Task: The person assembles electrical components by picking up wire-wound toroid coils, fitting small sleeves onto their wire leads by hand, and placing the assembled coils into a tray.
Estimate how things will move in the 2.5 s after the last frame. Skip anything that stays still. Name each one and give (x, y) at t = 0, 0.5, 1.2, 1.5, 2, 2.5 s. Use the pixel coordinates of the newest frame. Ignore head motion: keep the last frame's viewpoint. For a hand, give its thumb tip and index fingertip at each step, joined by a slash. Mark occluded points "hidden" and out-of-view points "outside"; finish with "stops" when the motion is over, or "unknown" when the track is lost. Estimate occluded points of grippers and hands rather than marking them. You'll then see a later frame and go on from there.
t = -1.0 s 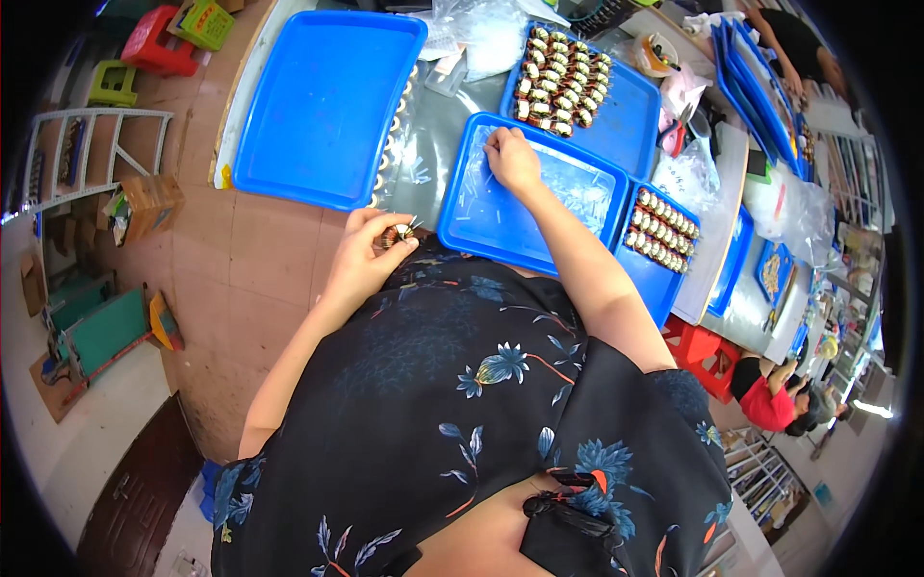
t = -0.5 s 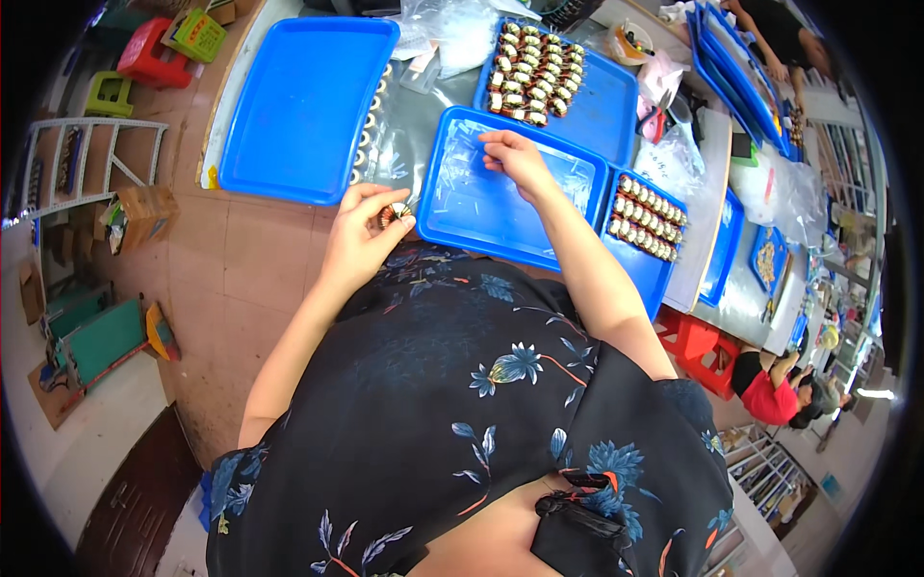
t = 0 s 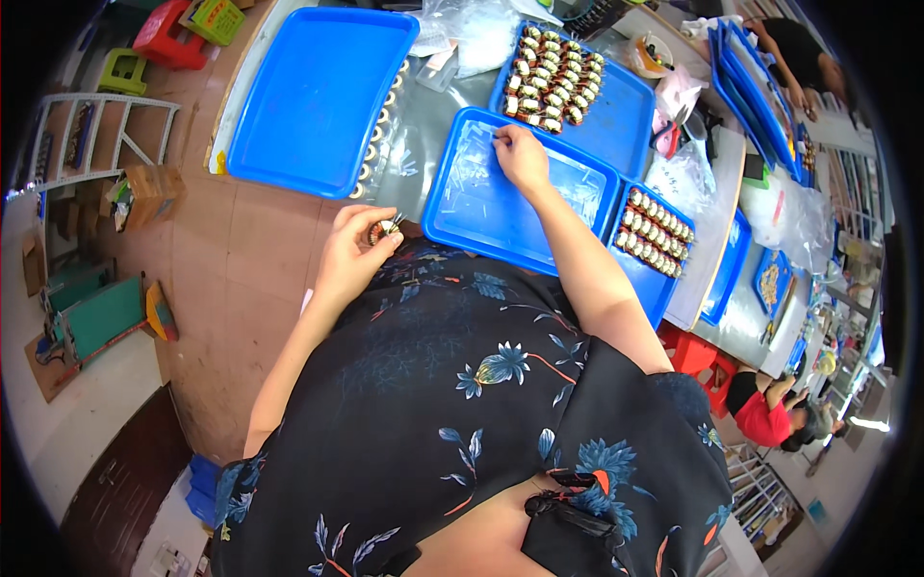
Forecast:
copper wire-wound toroid coil: (383, 231) (378, 219) (484, 231) (512, 242) (533, 251) (527, 240)
small clear sleeve: hidden hidden (522, 149) (541, 196) (556, 222) (550, 216)
left hand: (396, 237)/(391, 215) (399, 217)/(399, 212) (480, 204)/(492, 212) (517, 212)/(529, 221) (546, 222)/(549, 233) (544, 216)/(543, 226)
right hand: (497, 141)/(498, 136) (489, 143)/(498, 142) (537, 157)/(527, 148) (555, 198)/(550, 182) (569, 214)/(565, 199) (559, 208)/(560, 199)

